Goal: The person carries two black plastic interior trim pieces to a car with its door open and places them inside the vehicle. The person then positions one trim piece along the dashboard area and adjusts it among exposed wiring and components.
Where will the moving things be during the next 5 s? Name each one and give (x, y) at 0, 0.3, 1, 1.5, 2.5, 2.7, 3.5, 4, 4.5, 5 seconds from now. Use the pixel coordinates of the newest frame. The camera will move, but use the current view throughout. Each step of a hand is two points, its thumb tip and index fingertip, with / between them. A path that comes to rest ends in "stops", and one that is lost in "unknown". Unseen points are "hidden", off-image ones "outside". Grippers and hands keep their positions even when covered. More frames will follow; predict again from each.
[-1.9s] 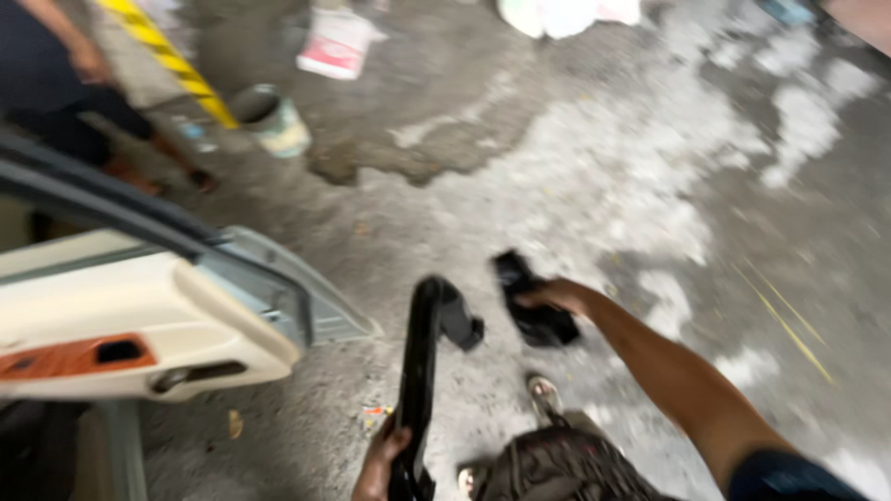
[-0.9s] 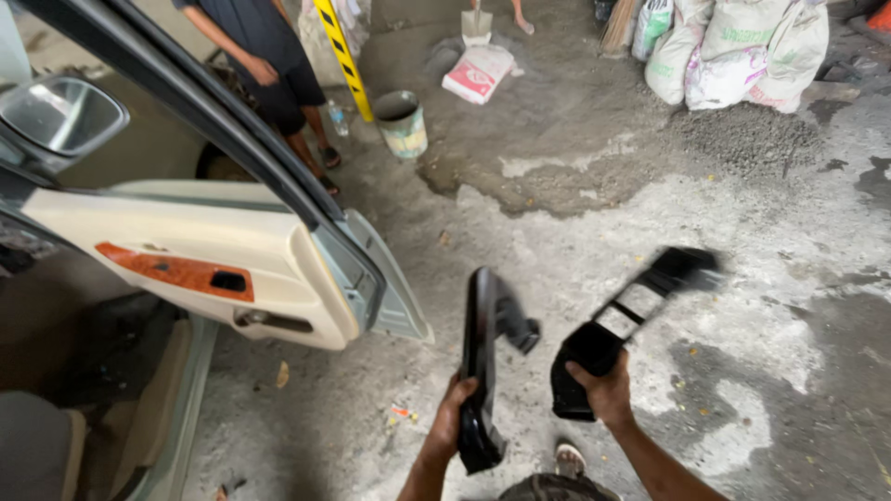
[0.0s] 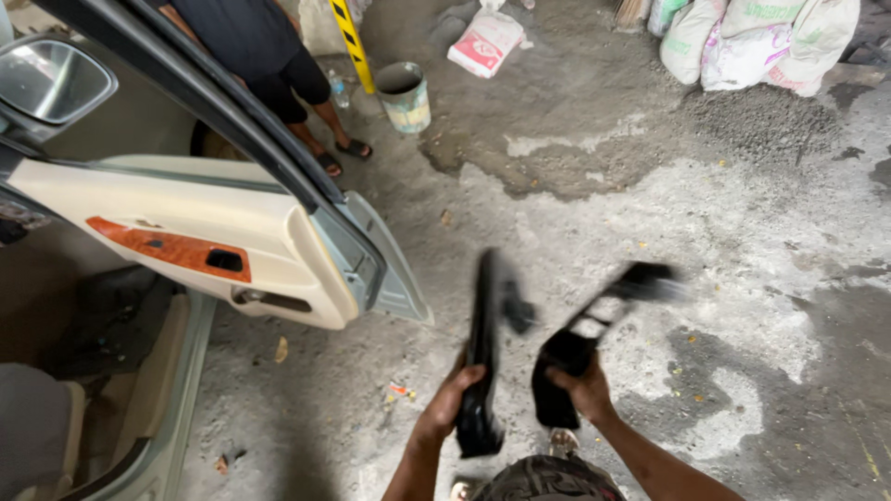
curved black plastic air duct: (484, 334) (486, 335) (513, 348) (504, 365) (492, 339) (465, 335) (502, 321) (496, 320) (486, 315) (532, 264)
black plastic duct with rectangular openings: (599, 320) (611, 309) (596, 273) (548, 342) (749, 347) (758, 345) (604, 324) (575, 333) (580, 346) (639, 308)
left hand: (476, 367)/(475, 342) (474, 373)/(475, 345) (486, 405)/(484, 362) (481, 440)/(483, 362) (480, 429)/(457, 363) (474, 404)/(446, 354) (473, 425)/(459, 353) (480, 422)/(461, 352) (475, 419)/(446, 348) (534, 406)/(496, 326)
right hand: (551, 369)/(575, 344) (553, 365)/(577, 341) (569, 363)/(585, 314) (575, 426)/(570, 369) (707, 346)/(697, 337) (702, 344)/(699, 330) (601, 366)/(601, 360) (600, 358)/(599, 361) (592, 370)/(588, 367) (621, 330)/(615, 322)

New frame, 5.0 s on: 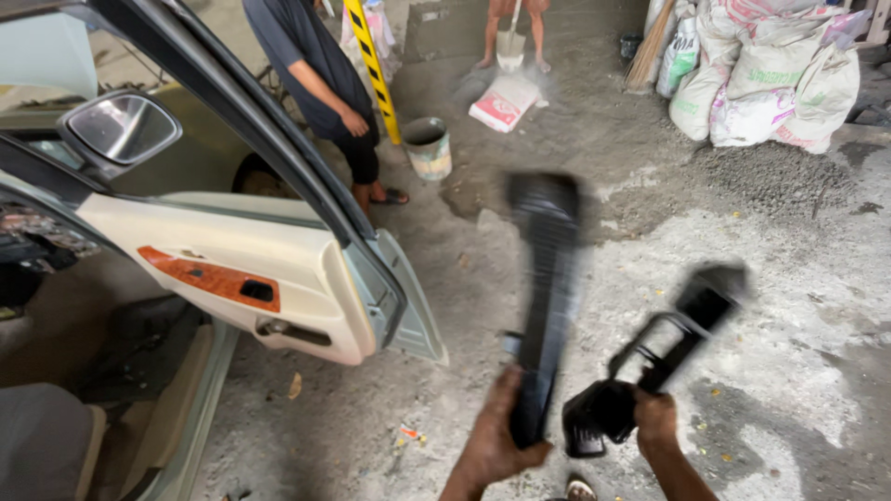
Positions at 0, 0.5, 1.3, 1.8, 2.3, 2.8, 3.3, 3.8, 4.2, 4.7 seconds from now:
curved black plastic air duct: (547, 306) (507, 325) (529, 368) (463, 340) (515, 368) (540, 395) (491, 338) (484, 367) (509, 361) (524, 347)
black plastic duct with rectangular openings: (654, 355) (722, 398) (661, 380) (707, 397) (643, 362) (634, 356) (674, 346) (684, 344) (660, 340) (627, 356)
left hand: (548, 447)/(512, 365) (525, 432)/(491, 364) (515, 442)/(500, 381) (470, 409)/(448, 367) (473, 436)/(473, 378) (490, 452)/(504, 400) (449, 407)/(481, 385) (468, 391)/(482, 372) (464, 395)/(487, 371) (466, 404)/(498, 384)
right hand: (637, 377)/(630, 369) (669, 393)/(662, 380) (643, 397)/(636, 391) (677, 405)/(670, 390) (624, 398)/(621, 385) (620, 391)/(615, 388) (645, 385)/(644, 380) (635, 381)/(633, 389) (643, 375)/(636, 387) (630, 378)/(623, 388)

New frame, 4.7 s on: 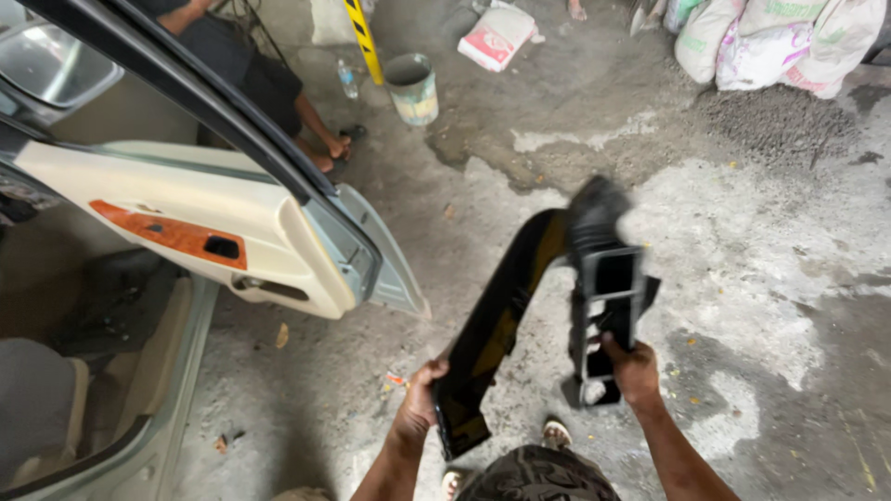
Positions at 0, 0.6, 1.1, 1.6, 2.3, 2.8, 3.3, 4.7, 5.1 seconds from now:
curved black plastic air duct: (501, 306) (515, 363) outside outside (164, 485) (25, 399) outside (34, 288) outside
black plastic duct with rectangular openings: (607, 313) (625, 306) (530, 378) (408, 385) (279, 383) (127, 311) (154, 299) (34, 273) outside
left hand: (440, 364)/(474, 343) (511, 386)/(496, 359) outside outside/(278, 497) outside (5, 435)/(35, 428) outside outside outside
right hand: (608, 335)/(601, 344) (588, 319)/(598, 315) (509, 370)/(518, 361) (409, 382)/(423, 365) (280, 375)/(295, 361) (134, 306)/(150, 300) (156, 292)/(176, 289) (34, 285)/(59, 281) outside

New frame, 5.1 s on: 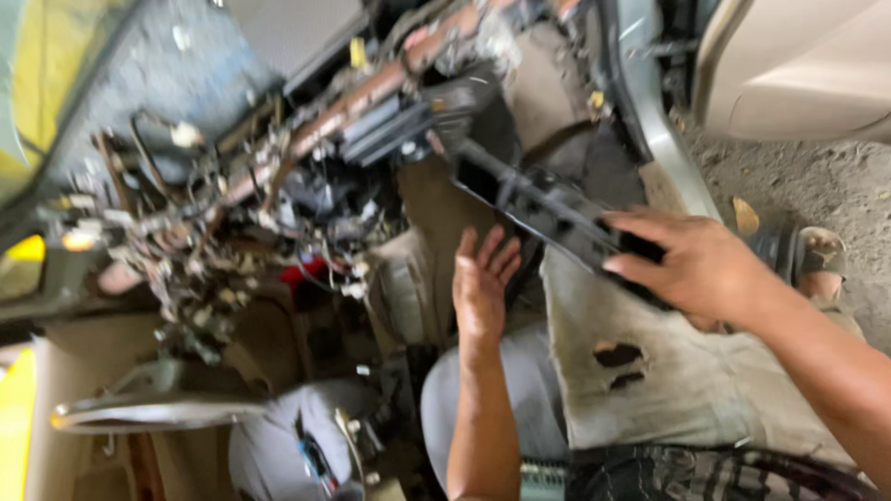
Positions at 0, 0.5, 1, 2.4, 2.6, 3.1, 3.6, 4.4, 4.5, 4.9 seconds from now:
black plastic duct with rectangular openings: (550, 216) (515, 265) (377, 349) (460, 161) (452, 163) (420, 125) (402, 113) (238, 123) (231, 131) (228, 126)
left hand: (466, 268)/(472, 236) (460, 291)/(459, 272) (411, 298)/(399, 289) (406, 279)/(389, 266) (417, 275)/(404, 262) (415, 273)/(407, 264) (435, 294)/(428, 270) (445, 283)/(424, 264) stops
right hand: (615, 265)/(608, 216) (575, 352)/(562, 322) (593, 312)/(578, 287) (510, 207)/(512, 160) (507, 197)/(510, 160) (460, 153)/(466, 113) (428, 134)/(435, 94) (252, 134)/(253, 111) (254, 145)/(251, 124) (245, 143)/(240, 118)

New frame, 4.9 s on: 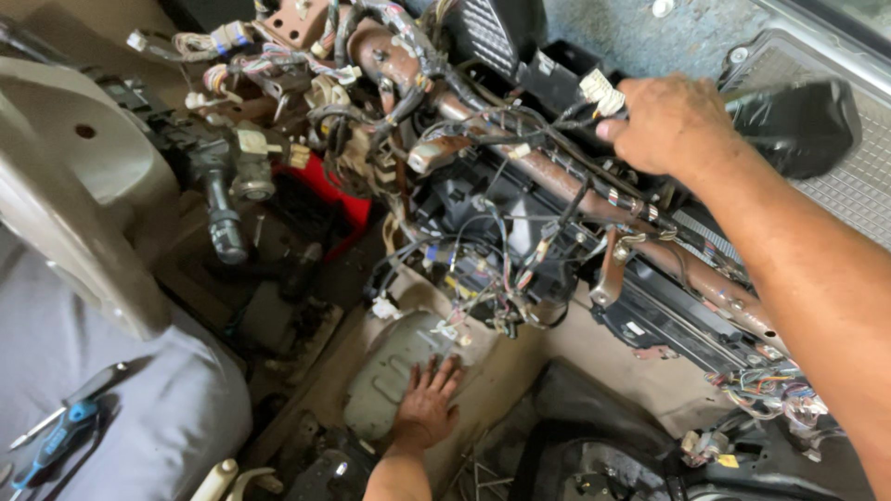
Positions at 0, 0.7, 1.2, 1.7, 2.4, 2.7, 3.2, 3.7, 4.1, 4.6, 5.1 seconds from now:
black plastic duct with rectangular openings: (613, 104) (599, 110) (597, 109) (587, 101) (617, 95) (648, 133) (676, 86) (668, 175) (686, 250) (686, 250) (700, 206)
wire with white connector: (601, 92) (601, 92) (601, 92) (601, 92) (601, 92) (601, 92) (601, 92) (601, 92) (601, 92) (348, 359) (434, 351)
right hand: (599, 136)/(624, 116) (588, 147)/(610, 119) (598, 154)/(607, 122) (621, 145)/(610, 127) (634, 135)/(648, 125) (642, 164)/(634, 102) (646, 96)/(639, 80) (614, 181)/(605, 164) (573, 124)/(579, 98) (397, 426)/(383, 396) (677, 231)/(749, 166)

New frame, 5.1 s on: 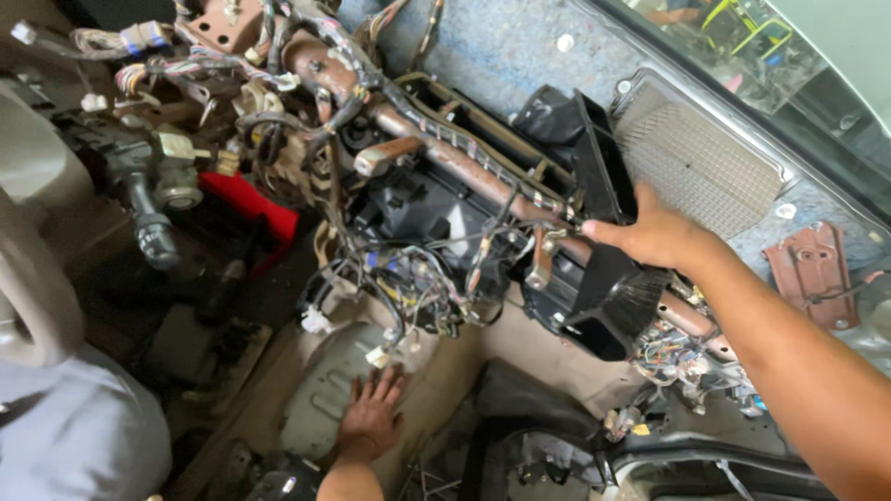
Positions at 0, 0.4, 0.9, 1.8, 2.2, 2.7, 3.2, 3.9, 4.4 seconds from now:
black plastic duct with rectangular openings: (606, 202) (597, 90) (508, 96) (528, 139) (515, 128) (514, 131) (502, 114) (522, 122) (507, 132)
right hand: (589, 227)/(637, 172) (616, 156)/(635, 89) (535, 107)/(566, 51) (521, 174)/(537, 133) (511, 156)/(521, 120) (509, 167)/(521, 126) (531, 91)/(531, 126) (492, 111)/(530, 87) (482, 118)/(510, 104)

